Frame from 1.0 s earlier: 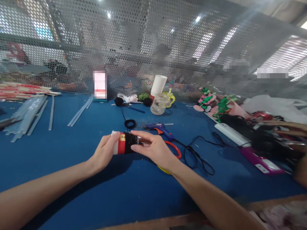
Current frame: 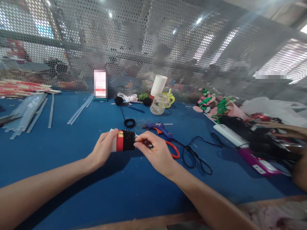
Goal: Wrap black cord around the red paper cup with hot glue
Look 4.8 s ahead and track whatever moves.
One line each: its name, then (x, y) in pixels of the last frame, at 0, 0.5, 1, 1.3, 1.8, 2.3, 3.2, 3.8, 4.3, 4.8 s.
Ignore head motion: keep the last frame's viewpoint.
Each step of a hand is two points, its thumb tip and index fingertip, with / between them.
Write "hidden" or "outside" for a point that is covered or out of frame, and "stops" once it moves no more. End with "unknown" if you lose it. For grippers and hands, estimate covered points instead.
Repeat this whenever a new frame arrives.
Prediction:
red paper cup wrapped in black cord: (123, 141) (125, 142) (126, 144) (127, 145) (124, 139) (130, 142) (126, 146) (126, 145) stops
left hand: (118, 128)/(119, 140) (121, 131)/(121, 145) (124, 138)/(119, 152) (126, 140)/(118, 153) (119, 130)/(121, 143) (127, 136)/(130, 145) (129, 138)/(129, 149) (130, 137)/(129, 146) (128, 139)/(129, 145) (125, 138)/(123, 149)
right hand: (136, 144)/(137, 144) (137, 143)/(139, 145) (138, 142)/(138, 143) (139, 145)/(140, 149) (145, 142)/(142, 149) (139, 140)/(146, 144) (135, 148)/(136, 149) (140, 159)/(140, 161) (156, 132)/(155, 138) (162, 133)/(161, 129)

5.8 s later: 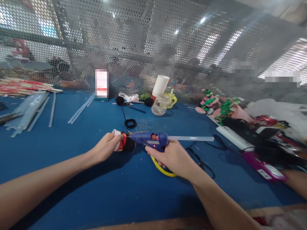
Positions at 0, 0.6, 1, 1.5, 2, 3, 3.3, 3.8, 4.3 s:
blue hot glue gun: (153, 140) (152, 145) (151, 149) (151, 150) (152, 148) (153, 142) (155, 144) (156, 142) (157, 141)
left hand: (123, 135)/(122, 145) (123, 134)/(124, 144) (123, 135)/(125, 143) (123, 135)/(126, 143) (123, 136)/(125, 144) (124, 139)/(117, 148) (124, 139)/(117, 148) (125, 142)/(118, 151) (125, 142)/(119, 153)
right hand: (148, 149)/(155, 158) (150, 151)/(154, 157) (151, 154)/(152, 159) (151, 154)/(151, 159) (152, 154)/(155, 159) (153, 148)/(154, 153) (155, 151)/(163, 160) (154, 149)/(166, 158) (154, 149)/(166, 158)

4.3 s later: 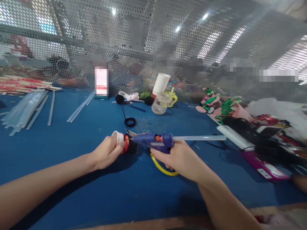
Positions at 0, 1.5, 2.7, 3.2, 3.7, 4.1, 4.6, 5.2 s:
red paper cup wrapped in black cord: (125, 142) (123, 141) (124, 142) (125, 143) (125, 143) (125, 145) (126, 148) (130, 155)
blue hot glue gun: (156, 141) (153, 148) (155, 143) (153, 139) (162, 122) (159, 124) (165, 127) (165, 127)
left hand: (125, 142)/(118, 152) (123, 136)/(118, 147) (124, 139)/(117, 149) (125, 142)/(117, 152) (125, 144)/(117, 154) (125, 145)/(116, 154) (127, 154)/(121, 162) (130, 142)/(123, 156)
right hand: (154, 149)/(165, 157) (154, 153)/(157, 159) (155, 150)/(162, 157) (151, 147)/(157, 154) (159, 130)/(161, 129) (159, 123)/(161, 131) unknown

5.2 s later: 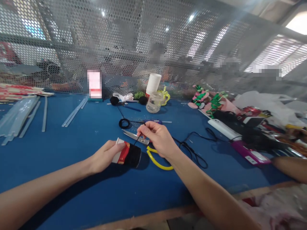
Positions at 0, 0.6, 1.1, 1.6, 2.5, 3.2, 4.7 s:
red paper cup wrapped in black cord: (127, 154) (132, 161) (133, 162) (132, 162) (132, 163) (130, 152) (123, 148)
left hand: (126, 142)/(121, 156) (131, 154)/(120, 168) (130, 157)/(119, 172) (129, 160)/(121, 176) (128, 157)/(116, 171) (125, 155)/(119, 167) (123, 139)/(123, 149)
right hand: (140, 126)/(140, 132) (136, 130)/(138, 138) (132, 136)/(135, 143) (129, 142)/(133, 149) (126, 145)/(133, 152) (134, 133)/(129, 142) (159, 129)/(159, 131)

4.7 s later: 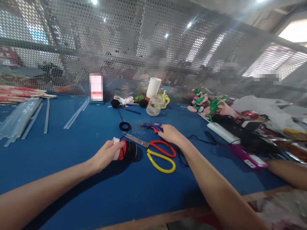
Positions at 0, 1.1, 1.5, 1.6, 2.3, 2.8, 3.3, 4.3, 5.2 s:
red paper cup wrapped in black cord: (125, 149) (122, 146) (122, 146) (121, 146) (121, 146) (120, 145) (120, 145) (121, 146) (123, 147)
blue hot glue gun: (154, 127) (151, 134) (148, 140) (148, 142) (147, 148) (145, 150) (145, 153) (148, 147) (149, 141)
left hand: (124, 141)/(124, 151) (121, 137)/(121, 146) (121, 137)/(124, 147) (122, 137)/(124, 147) (121, 137)/(125, 145) (120, 137)/(124, 144) (120, 138)/(124, 144) (121, 138)/(124, 148) (124, 141)/(116, 151)
right hand: (159, 132)/(160, 133) (147, 144)/(149, 147) (144, 150)/(150, 156) (145, 150)/(150, 157) (145, 153)/(149, 157) (145, 155)/(146, 156) (145, 156)/(148, 160) (146, 151)/(152, 156) (147, 147)/(149, 151)

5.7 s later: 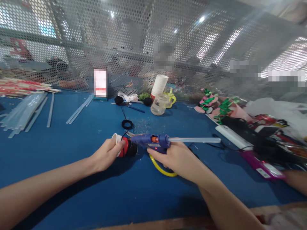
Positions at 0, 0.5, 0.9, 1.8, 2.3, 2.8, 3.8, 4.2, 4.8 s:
red paper cup wrapped in black cord: (125, 146) (125, 146) (123, 145) (122, 145) (123, 145) (124, 147) (126, 147) (127, 151) (128, 153)
blue hot glue gun: (153, 141) (153, 142) (153, 149) (151, 149) (152, 144) (149, 139) (156, 128) (159, 129) hidden
black cord: (127, 125) (127, 125) (127, 125) (127, 125) (127, 125) (127, 125) (127, 125) (130, 123) (135, 120)
left hand: (126, 141)/(116, 151) (125, 139)/(115, 151) (124, 138)/(119, 149) (123, 136)/(123, 148) (124, 137)/(119, 149) (125, 140)/(116, 151) (125, 141)/(116, 153) (127, 147)/(119, 158) (128, 142)/(122, 151)
right hand: (151, 148)/(153, 155) (152, 150)/(152, 153) (152, 154)/(154, 160) (150, 155)/(152, 159) (151, 150)/(150, 154) (148, 148)/(149, 153) (156, 126)/(160, 132) unknown

